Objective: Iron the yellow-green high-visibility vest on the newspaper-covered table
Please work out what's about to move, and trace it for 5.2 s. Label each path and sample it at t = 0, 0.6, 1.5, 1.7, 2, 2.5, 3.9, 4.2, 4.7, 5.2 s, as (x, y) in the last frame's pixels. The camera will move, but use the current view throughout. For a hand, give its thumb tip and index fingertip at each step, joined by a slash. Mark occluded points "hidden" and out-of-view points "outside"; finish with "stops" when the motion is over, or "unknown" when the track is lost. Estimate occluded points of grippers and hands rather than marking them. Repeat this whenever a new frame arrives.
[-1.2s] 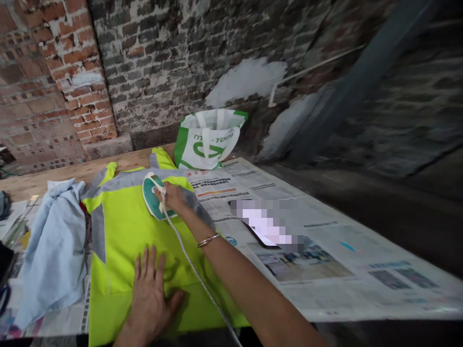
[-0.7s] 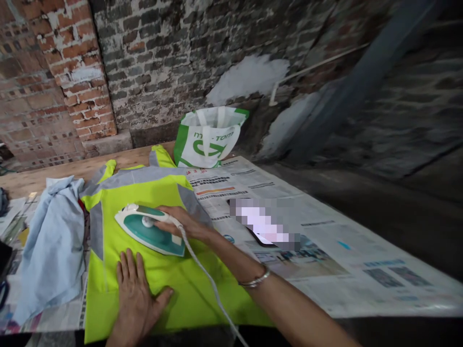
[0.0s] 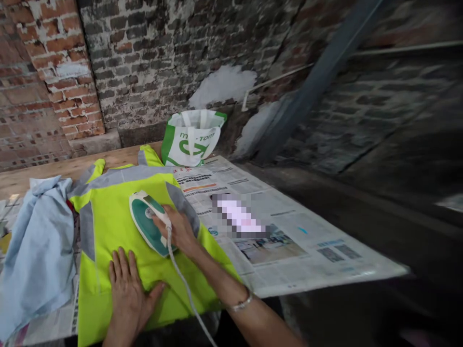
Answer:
teal and white clothes iron: (152, 223) (161, 213) (166, 228) (155, 223) (138, 194) (143, 234) (135, 199) (153, 192) (167, 232) (147, 190)
right hand: (155, 216)/(155, 216) (161, 207)/(164, 207) (173, 225)/(174, 222) (158, 215)/(160, 213) (139, 189)/(141, 191) (144, 229)/(145, 227) (134, 192)/(139, 193) (155, 186)/(157, 186) (170, 227)/(170, 226) (147, 186)/(149, 186)

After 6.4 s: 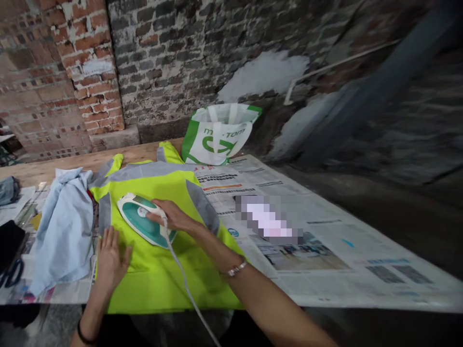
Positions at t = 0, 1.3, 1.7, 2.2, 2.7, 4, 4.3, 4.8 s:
teal and white clothes iron: (146, 220) (179, 215) (170, 202) (152, 206) (147, 224) hidden (145, 192) (139, 221)
left hand: (129, 248)/(120, 233) (120, 251)/(112, 235) stops
right hand: (147, 214)/(155, 215) (180, 209)/(182, 211) (169, 196)/(172, 199) (152, 200)/(154, 199) (147, 215)/(150, 215) unknown

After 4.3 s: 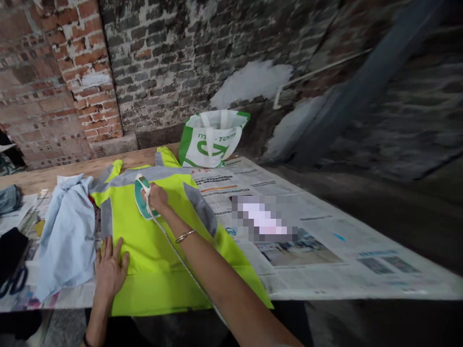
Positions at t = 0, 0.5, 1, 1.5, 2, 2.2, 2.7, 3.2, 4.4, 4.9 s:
teal and white clothes iron: (145, 197) (140, 225) (132, 220) (127, 204) (156, 220) (165, 198) (178, 227) (172, 191) (154, 205) (143, 210)
right hand: (145, 192)/(148, 192) (140, 218)/(143, 218) (130, 212)/(134, 212) (127, 199)/(130, 199) (157, 213)/(161, 213) (167, 192)/(171, 193) (178, 219)/(181, 220) (175, 185)/(179, 185) (154, 198)/(157, 200) (141, 203)/(145, 203)

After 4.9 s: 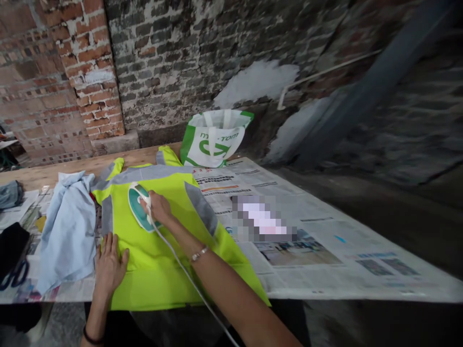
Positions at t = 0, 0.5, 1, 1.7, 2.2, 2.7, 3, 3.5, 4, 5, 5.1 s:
teal and white clothes iron: (143, 207) (145, 223) (129, 204) (184, 226) (189, 223) (169, 185) (171, 202) (159, 193) (159, 226) (143, 229) (138, 220)
left hand: (123, 250)/(115, 236) (124, 251)/(116, 236) (122, 249)/(114, 235) (123, 248)/(115, 233) (165, 262)/(161, 239) (183, 277)/(180, 251) (186, 278)/(183, 255) (185, 279)/(181, 253) (149, 269)/(135, 248) stops
right hand: (142, 200)/(146, 200) (143, 216)/(147, 215) (129, 198)/(132, 198) (185, 220)/(188, 220) (191, 218)/(195, 219) (171, 179)/(173, 180) (171, 196)/(174, 197) (161, 186)/(164, 187) (158, 219)/(161, 220) (142, 222)/(146, 220) (138, 214)/(141, 212)

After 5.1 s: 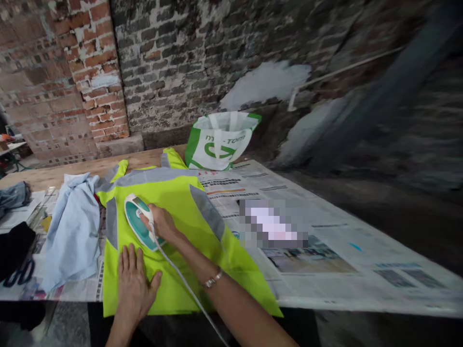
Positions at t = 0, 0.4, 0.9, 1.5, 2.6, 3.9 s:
teal and white clothes iron: (142, 222) (135, 209) (185, 220) (170, 187) (164, 210) (135, 204)
right hand: (141, 215)/(145, 213) (135, 203)/(138, 202) (188, 214)/(190, 213) (173, 181)/(175, 181) (164, 204)/(167, 206) (135, 199)/(138, 198)

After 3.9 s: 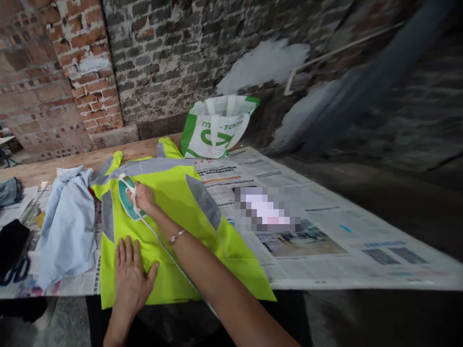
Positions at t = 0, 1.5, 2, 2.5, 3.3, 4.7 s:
teal and white clothes iron: (130, 198) (175, 216) (171, 184) (176, 196) (186, 220) (152, 184)
right hand: (130, 192)/(133, 191) (178, 209)/(181, 209) (173, 177)/(176, 177) unknown

